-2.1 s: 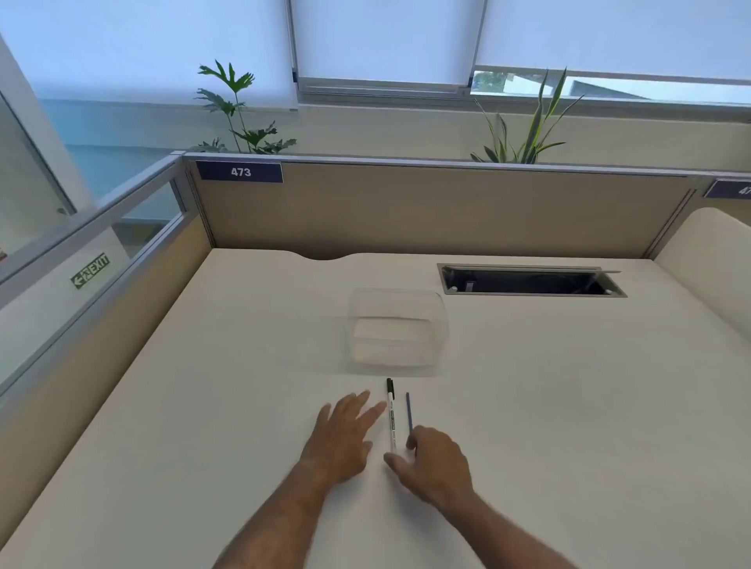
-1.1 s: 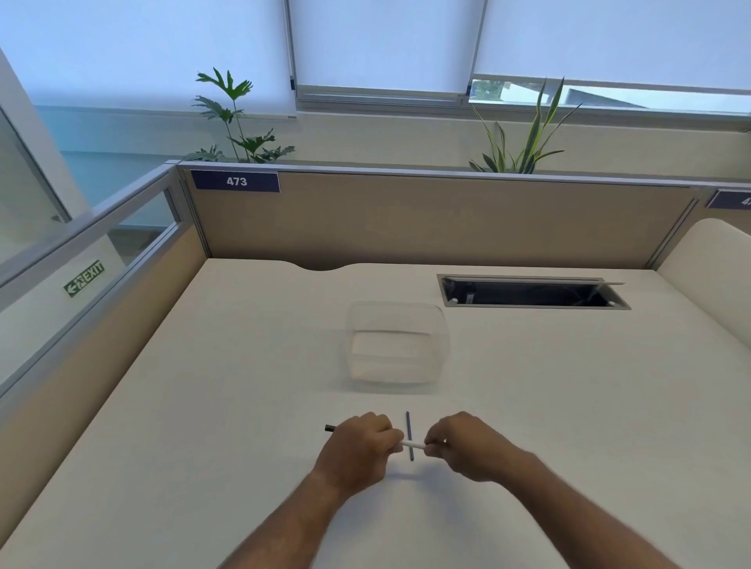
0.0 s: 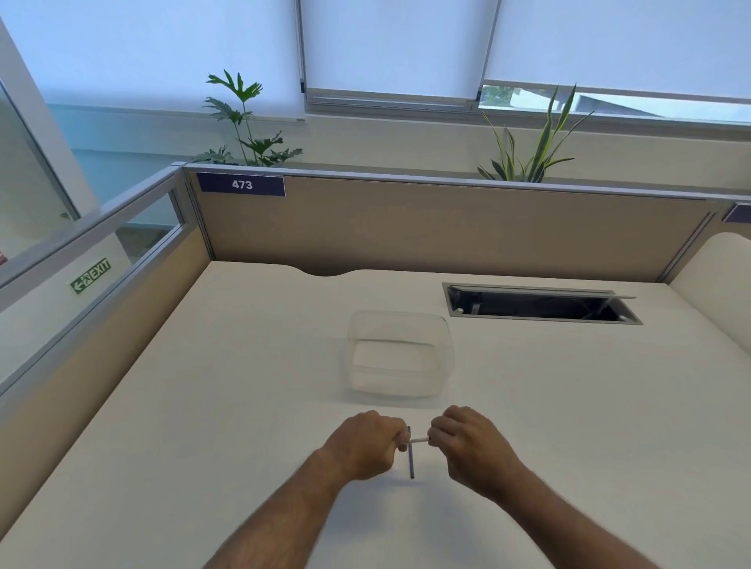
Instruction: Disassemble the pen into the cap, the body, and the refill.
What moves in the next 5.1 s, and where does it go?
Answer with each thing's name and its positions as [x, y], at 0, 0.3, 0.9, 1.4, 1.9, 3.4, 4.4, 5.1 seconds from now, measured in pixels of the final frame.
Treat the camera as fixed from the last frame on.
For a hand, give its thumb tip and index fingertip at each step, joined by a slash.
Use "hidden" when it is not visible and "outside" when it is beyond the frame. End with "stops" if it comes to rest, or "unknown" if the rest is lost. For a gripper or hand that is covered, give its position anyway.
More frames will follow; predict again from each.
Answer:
white pen with black cap: [390, 442] [386, 437] [385, 433] [383, 434] [385, 440] [375, 437] [370, 442] [358, 439]
right hand: [443, 450]/[440, 455] [432, 436]/[436, 446] [438, 433]/[436, 439] [426, 438]/[425, 430] [431, 447]/[436, 431] [448, 468]/[443, 465] [429, 441]/[432, 439] [442, 437]/[437, 430]

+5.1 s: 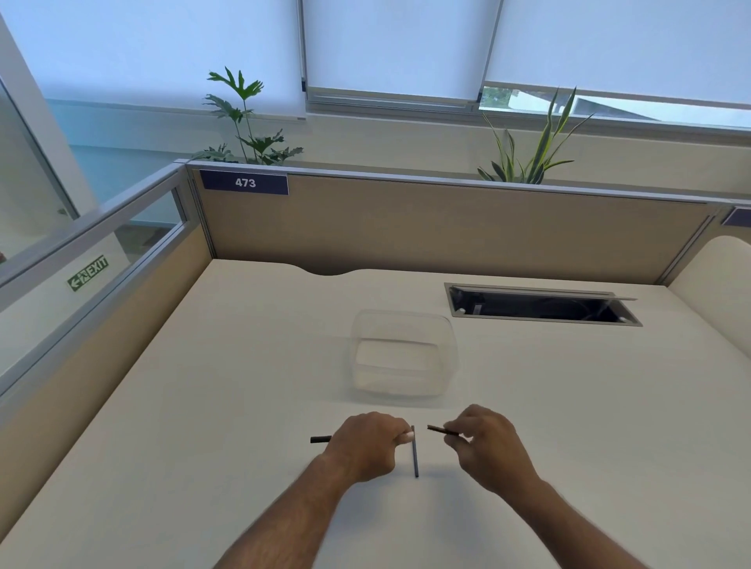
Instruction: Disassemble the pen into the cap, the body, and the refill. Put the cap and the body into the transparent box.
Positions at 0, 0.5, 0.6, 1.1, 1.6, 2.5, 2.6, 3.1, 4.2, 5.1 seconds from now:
white pen with black cap: [364, 438] [379, 410] [377, 401] [377, 401] [400, 413] [435, 400] [431, 395] [402, 406] [402, 410] [409, 398]
black pen end plug: [444, 431] [464, 437] [467, 441] [464, 443] hidden hidden hidden hidden hidden hidden
left hand: [404, 431]/[395, 444] [394, 393]/[394, 394] [392, 389]/[389, 388] [393, 392]/[388, 389] [390, 383]/[377, 377] [386, 439]/[368, 418] [379, 444]/[356, 409] [375, 452]/[348, 409] [375, 453]/[347, 419] [388, 448]/[372, 414]
right hand: [448, 436]/[442, 429] [464, 453]/[463, 451] [469, 460]/[465, 459] [456, 452]/[466, 457] [414, 454]/[414, 436] [444, 385]/[447, 378] [438, 383]/[439, 375] [402, 404]/[401, 395] [406, 407]/[404, 399] [414, 388]/[415, 379]

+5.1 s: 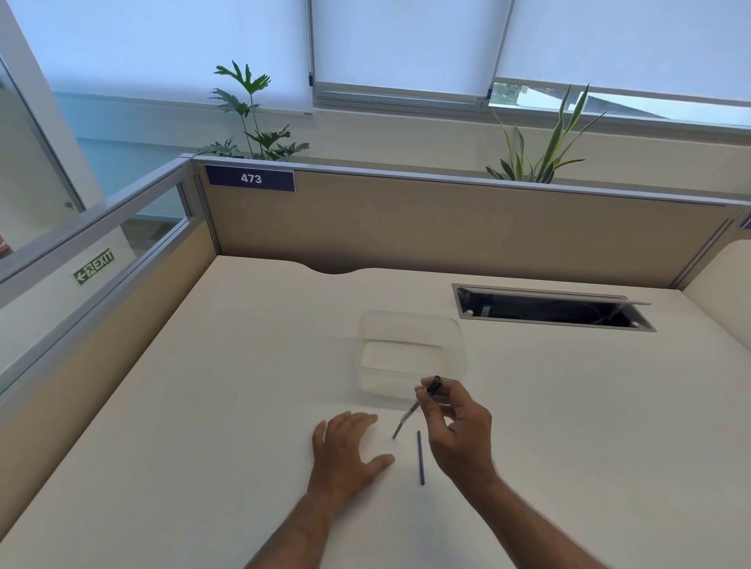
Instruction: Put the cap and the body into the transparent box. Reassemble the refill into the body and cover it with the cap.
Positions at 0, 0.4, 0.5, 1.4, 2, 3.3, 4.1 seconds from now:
white pen with black cap: [417, 405] [420, 399] [426, 392] [409, 400] [388, 383] [383, 395] [398, 407]
blue pen refill: [420, 458] [420, 458] [420, 458] [420, 458] [420, 458] [421, 456] [434, 385]
dark pen refill with pale tip: [397, 433] [397, 421] [393, 422] [414, 394] [424, 349] [407, 366] [407, 366]
left hand: [394, 454]/[377, 418] [401, 426]/[398, 424] [398, 427]/[396, 425] [417, 385]/[419, 389] [391, 377]/[380, 363] [390, 375]/[391, 372] [409, 391]/[412, 385]
right hand: [422, 394]/[423, 385] [426, 390]/[426, 380] [433, 384]/[434, 378] [421, 415]/[427, 400] [439, 357]/[439, 355] [419, 469]/[438, 470] [430, 395]/[428, 385]

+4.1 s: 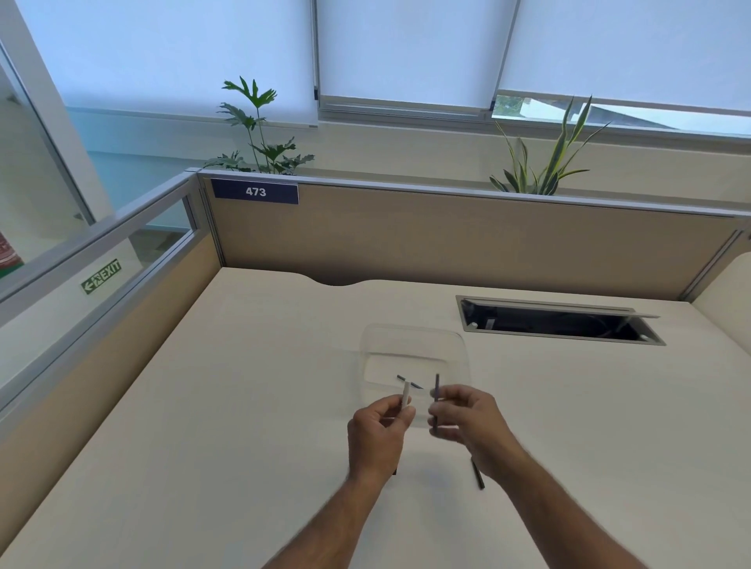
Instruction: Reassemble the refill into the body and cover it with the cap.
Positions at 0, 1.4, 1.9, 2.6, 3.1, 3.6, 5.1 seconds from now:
white pen with black cap: [400, 425] [400, 422] [395, 425] [393, 429] [385, 434] [387, 433] [395, 445]
black pen end plug: [478, 474] [478, 474] [479, 477] [462, 433] [441, 404] [442, 407] [442, 441]
left hand: [412, 408]/[415, 402] [418, 414]/[417, 398] [411, 417]/[412, 403] [414, 421]/[416, 406] [408, 424]/[413, 410] [408, 423]/[413, 408] [428, 441]/[430, 461]
right hand: [433, 412]/[431, 402] [429, 398]/[435, 378] [465, 472]/[484, 469] [465, 447]/[465, 441] [445, 407]/[441, 401] [445, 411]/[439, 406] [444, 442]/[437, 441]

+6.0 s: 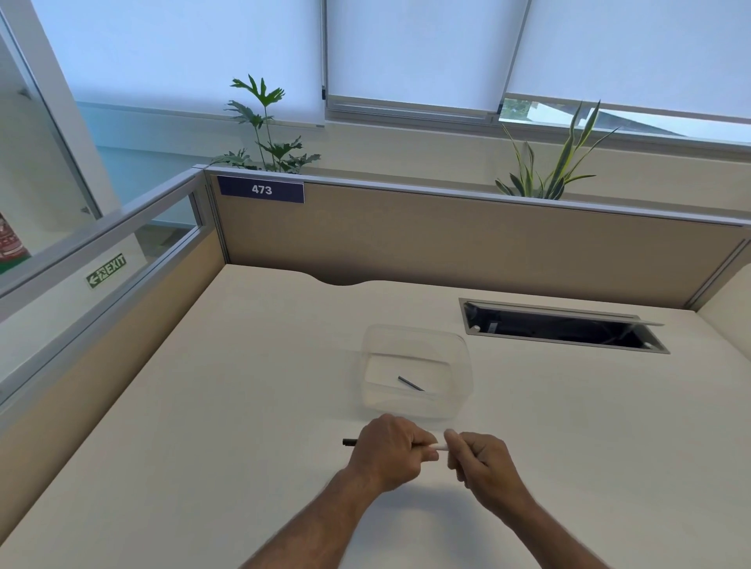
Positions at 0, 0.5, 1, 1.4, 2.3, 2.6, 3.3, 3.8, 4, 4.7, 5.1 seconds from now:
white pen with black cap: [397, 445] [393, 447] [399, 460] [398, 454] [397, 452] [399, 444] [397, 453] [393, 446] [393, 450] [396, 435] [393, 440]
left hand: [438, 447]/[429, 450] [430, 443]/[425, 448] [425, 449]/[426, 470] [430, 445]/[429, 460] [429, 445]/[428, 459] [432, 440]/[429, 453] [427, 444]/[427, 462] [425, 438]/[423, 454] [424, 443]/[422, 461] [431, 443]/[430, 440] [430, 439]/[421, 444]
right hand: [446, 434]/[453, 473] [449, 441]/[453, 454] [449, 456]/[456, 464] [453, 442]/[464, 473] [451, 442]/[458, 467] [454, 429]/[459, 476] [453, 448]/[458, 467] [454, 436]/[450, 457] [452, 449]/[450, 455] [448, 430]/[455, 461] [448, 434]/[450, 454]

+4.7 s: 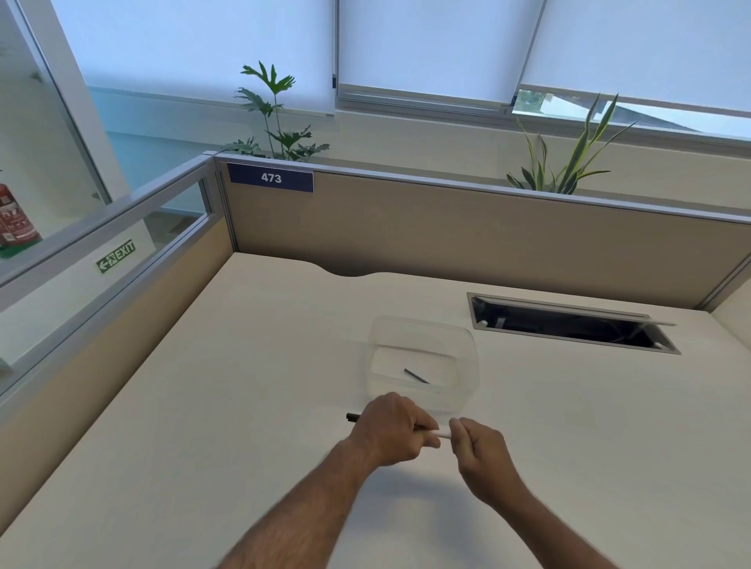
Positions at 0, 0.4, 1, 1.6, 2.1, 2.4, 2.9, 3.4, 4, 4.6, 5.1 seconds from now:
white pen with black cap: [401, 426] [398, 431] [398, 431] [397, 439] [399, 432] [402, 425] [420, 437] [451, 433] [480, 440] [474, 447] [470, 437]
black pen end plug: [452, 437] [451, 437] hidden hidden hidden hidden [446, 393] [468, 386] hidden hidden [467, 388]
left hand: [436, 435]/[436, 432] [435, 432]/[426, 436] [435, 432]/[426, 438] [435, 431]/[429, 447] [438, 436]/[428, 443] [440, 433]/[433, 435] [439, 407]/[437, 418] [427, 444]/[407, 412] [412, 476]/[376, 433] [409, 469]/[377, 415] [408, 470]/[376, 414]
right hand: [454, 423]/[460, 454] [454, 427]/[455, 447] [452, 425]/[460, 456] [450, 432]/[457, 447] [449, 424]/[457, 462] [450, 416]/[464, 455] [441, 409]/[433, 406] [464, 397]/[459, 401] [490, 384]/[495, 430] [485, 393]/[485, 440] [459, 393]/[456, 400]

